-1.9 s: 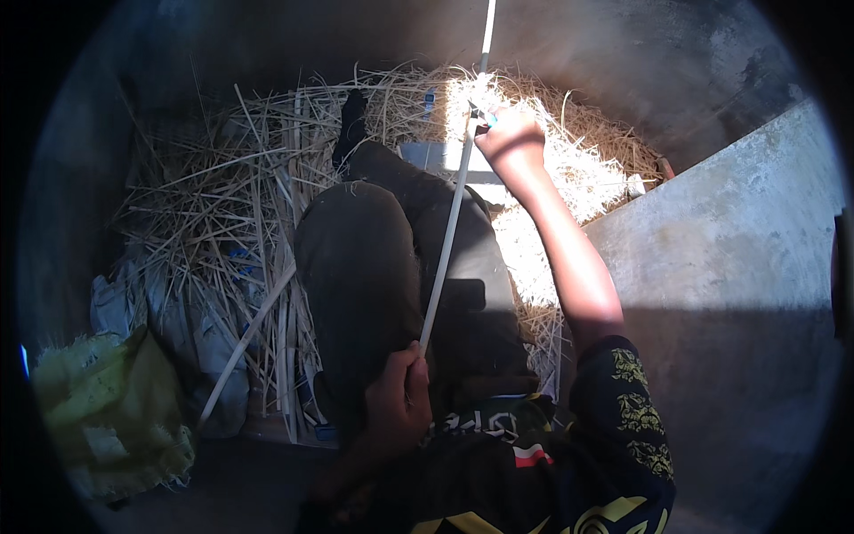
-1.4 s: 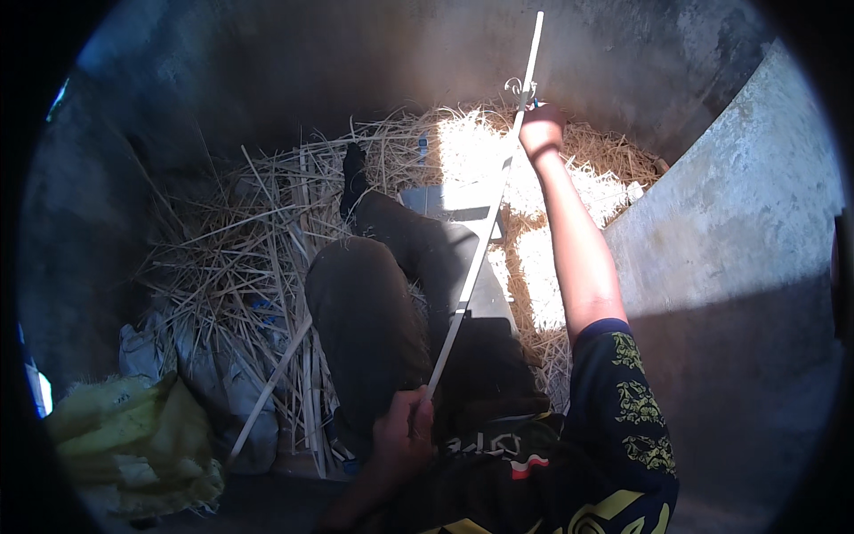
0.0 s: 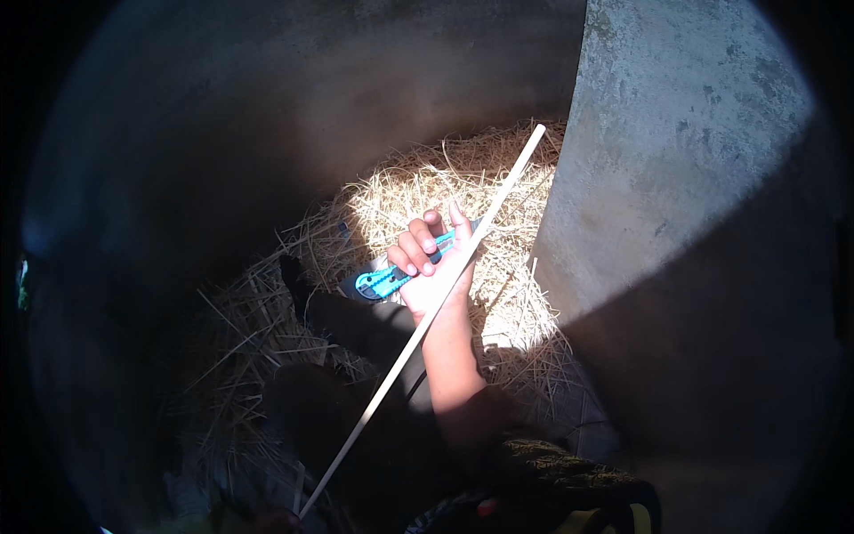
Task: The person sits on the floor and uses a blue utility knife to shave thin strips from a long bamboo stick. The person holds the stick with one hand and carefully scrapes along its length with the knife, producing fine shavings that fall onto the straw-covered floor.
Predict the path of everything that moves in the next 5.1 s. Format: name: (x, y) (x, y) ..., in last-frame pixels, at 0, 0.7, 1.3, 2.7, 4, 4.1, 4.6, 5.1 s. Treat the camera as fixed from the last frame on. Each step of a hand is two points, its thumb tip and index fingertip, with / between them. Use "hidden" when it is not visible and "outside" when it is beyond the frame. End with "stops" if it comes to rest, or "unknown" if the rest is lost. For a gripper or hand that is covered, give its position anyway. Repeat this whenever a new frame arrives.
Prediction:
long bamboo stick: (434, 311) (462, 289) (469, 294) (439, 302) (243, 245) (237, 243) (266, 228) (243, 233)
blue utility knife: (416, 260) (508, 264) (517, 262) (511, 254) (311, 350) (308, 348) (290, 102) (301, 275)
left hand: outside/(291, 526) (312, 520)/(316, 526) (311, 518)/(317, 524) (279, 513)/(282, 511) (311, 425)/(326, 431) (313, 422)/(324, 428) (328, 425)/(342, 430) (321, 415)/(349, 428)
right hand: (460, 206)/(436, 220) (528, 225)/(508, 225) (548, 222)/(516, 226) (534, 208)/(520, 222) (290, 337)/(291, 335) (287, 332)/(287, 329) (282, 110)/(295, 111) (287, 271)/(292, 263)

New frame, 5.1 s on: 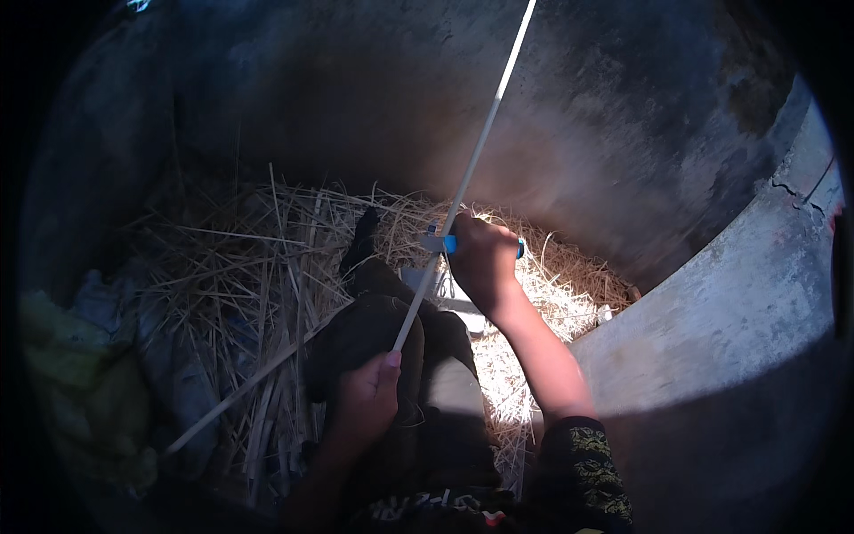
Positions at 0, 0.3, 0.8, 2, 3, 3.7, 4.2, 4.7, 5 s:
long bamboo stick: (466, 180) (476, 190) (518, 202) (451, 306) (476, 289) (487, 301) (445, 193) (134, 199) (399, 150)
blue utility knife: (460, 244) (524, 122) (611, 101) (464, 307) (501, 273) (546, 234) (589, 202) (434, 264) (390, 262)
left hand: (395, 355)/(398, 382) (399, 359)/(400, 384) (406, 378)/(400, 396) (393, 381)/(388, 395) (400, 383)/(391, 403) (406, 393)/(396, 408) (341, 405)/(344, 419) (144, 334)/(142, 341) (371, 315)/(332, 306)
right hand: (453, 231)/(462, 231) (522, 115)/(522, 125) (607, 106)/(605, 110) (456, 300)/(461, 300) (502, 273)/(501, 273) (548, 231)/(544, 238) (580, 203)/(585, 208) (441, 284)/(429, 251) (383, 271)/(374, 250)

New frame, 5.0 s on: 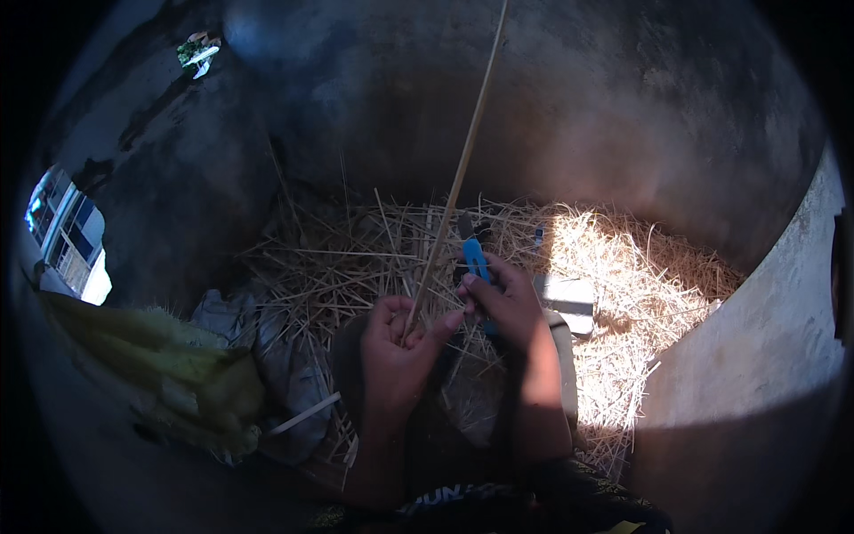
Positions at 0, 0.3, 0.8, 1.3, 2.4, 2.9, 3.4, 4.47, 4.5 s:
long bamboo stick: (462, 167) (564, 288) (412, 216) (414, 226) (430, 244) (424, 246) (454, 242) (447, 240) (446, 241)
blue utility knife: (476, 267) (510, 278) (457, 294) (456, 299) (549, 272) (527, 283) (499, 295) (499, 286) (497, 287)
left hand: (453, 312)/(422, 306) (544, 383)/(503, 342) (422, 291)/(406, 294) (434, 281)/(432, 281) (457, 256)/(455, 257) (459, 266)/(448, 264) (473, 274)/(476, 271) (462, 271)/(468, 272) (462, 271)/(467, 272)
right hand: (469, 275)/(463, 258) (502, 265)/(500, 256) (453, 296)/(443, 293) (452, 308)/(437, 300) (545, 280)/(543, 271) (530, 279)/(510, 276) (509, 292)/(483, 288) (499, 287)/(488, 296) (498, 288)/(488, 296)

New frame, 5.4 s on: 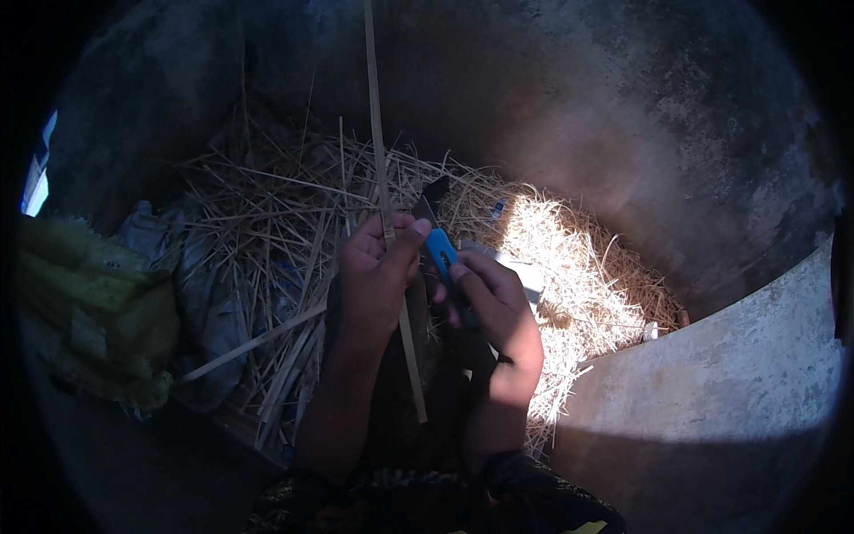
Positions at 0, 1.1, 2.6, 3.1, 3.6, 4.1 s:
long bamboo stick: (383, 190) (384, 177) (550, 172) (589, 220) (602, 251) (625, 245)
blue utility knife: (444, 260) (446, 258) (540, 250) (590, 269) (629, 238) (649, 221)
left hand: (424, 225)/(413, 221) (424, 224)/(412, 221) (495, 273)/(502, 270) (497, 336)/(493, 358) (507, 366)/(500, 384) (509, 367)/(501, 387)
right hand: (455, 267)/(440, 271) (458, 267)/(439, 264) (536, 243)/(525, 233) (578, 253)/(561, 247) (602, 220)/(608, 242) (637, 198)/(630, 217)

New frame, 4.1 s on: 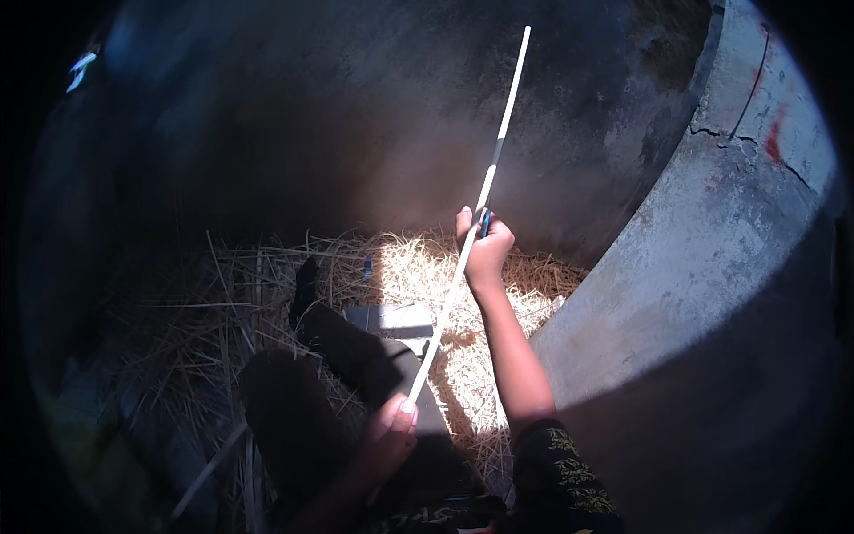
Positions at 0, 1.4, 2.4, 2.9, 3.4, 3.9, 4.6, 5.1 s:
long bamboo stick: (464, 256) (431, 281) (423, 289) (442, 284) (421, 305) (422, 306) (436, 309) (453, 311)
blue utility knife: (484, 223) (442, 316) (472, 283) (465, 234) (437, 341) (437, 346) (476, 309) (466, 320)
left hand: (408, 402)/(413, 421) (419, 408)/(425, 421) (414, 408)/(425, 417) (429, 414)/(438, 440) (421, 410)/(431, 440) (418, 413)/(426, 447) (427, 413)/(441, 431) (433, 436)/(441, 461)
right hand: (465, 209)/(466, 228) (433, 299)/(438, 307) (461, 271)/(473, 288) (457, 238)/(458, 235) (433, 319)/(438, 331) (433, 325)/(439, 338) (459, 299)/(456, 305) (463, 319)/(472, 321)

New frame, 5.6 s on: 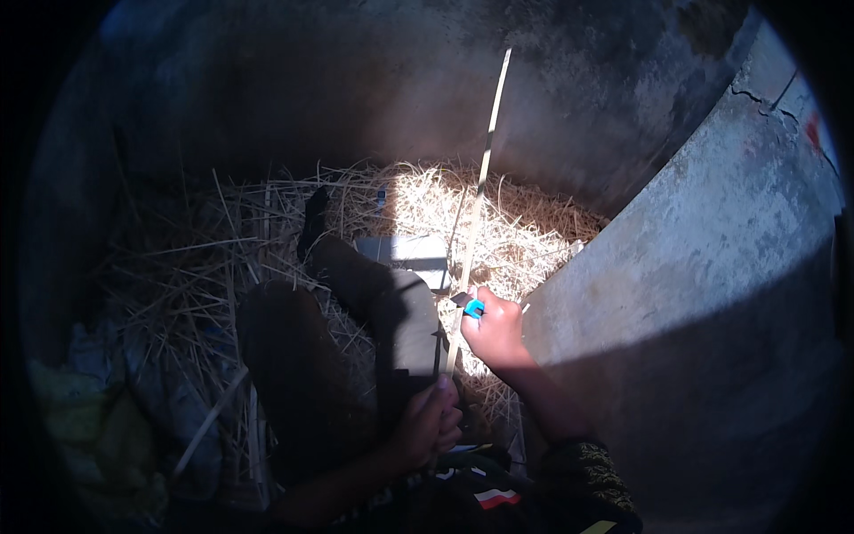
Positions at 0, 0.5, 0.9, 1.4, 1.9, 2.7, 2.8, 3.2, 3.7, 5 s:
long bamboo stick: (467, 264) (477, 261) (468, 273) (472, 261) (465, 259) (421, 241) (425, 239) (426, 243) (420, 242) (449, 243)
blue utility knife: (474, 310) (487, 292) (477, 308) (483, 292) (462, 335) (462, 311) (464, 305) (454, 320) (461, 316) (457, 293)
left hand: (443, 380)/(448, 407) (448, 381)/(452, 408) (446, 382)/(451, 406) (447, 379)/(453, 403) (438, 377)/(446, 401) (414, 358)/(426, 381) (413, 358)/(425, 381) (410, 360)/(422, 380) (406, 358)/(416, 382) (433, 372)/(436, 393)
right hand: (469, 308)/(473, 303) (482, 294)/(489, 290) (476, 309)/(482, 311) (480, 298)/(482, 299) (440, 334)/(455, 348) (423, 303)/(422, 304) (429, 298)/(423, 301) (427, 298)/(430, 300) (441, 299)/(427, 302) (442, 300)/(457, 291)

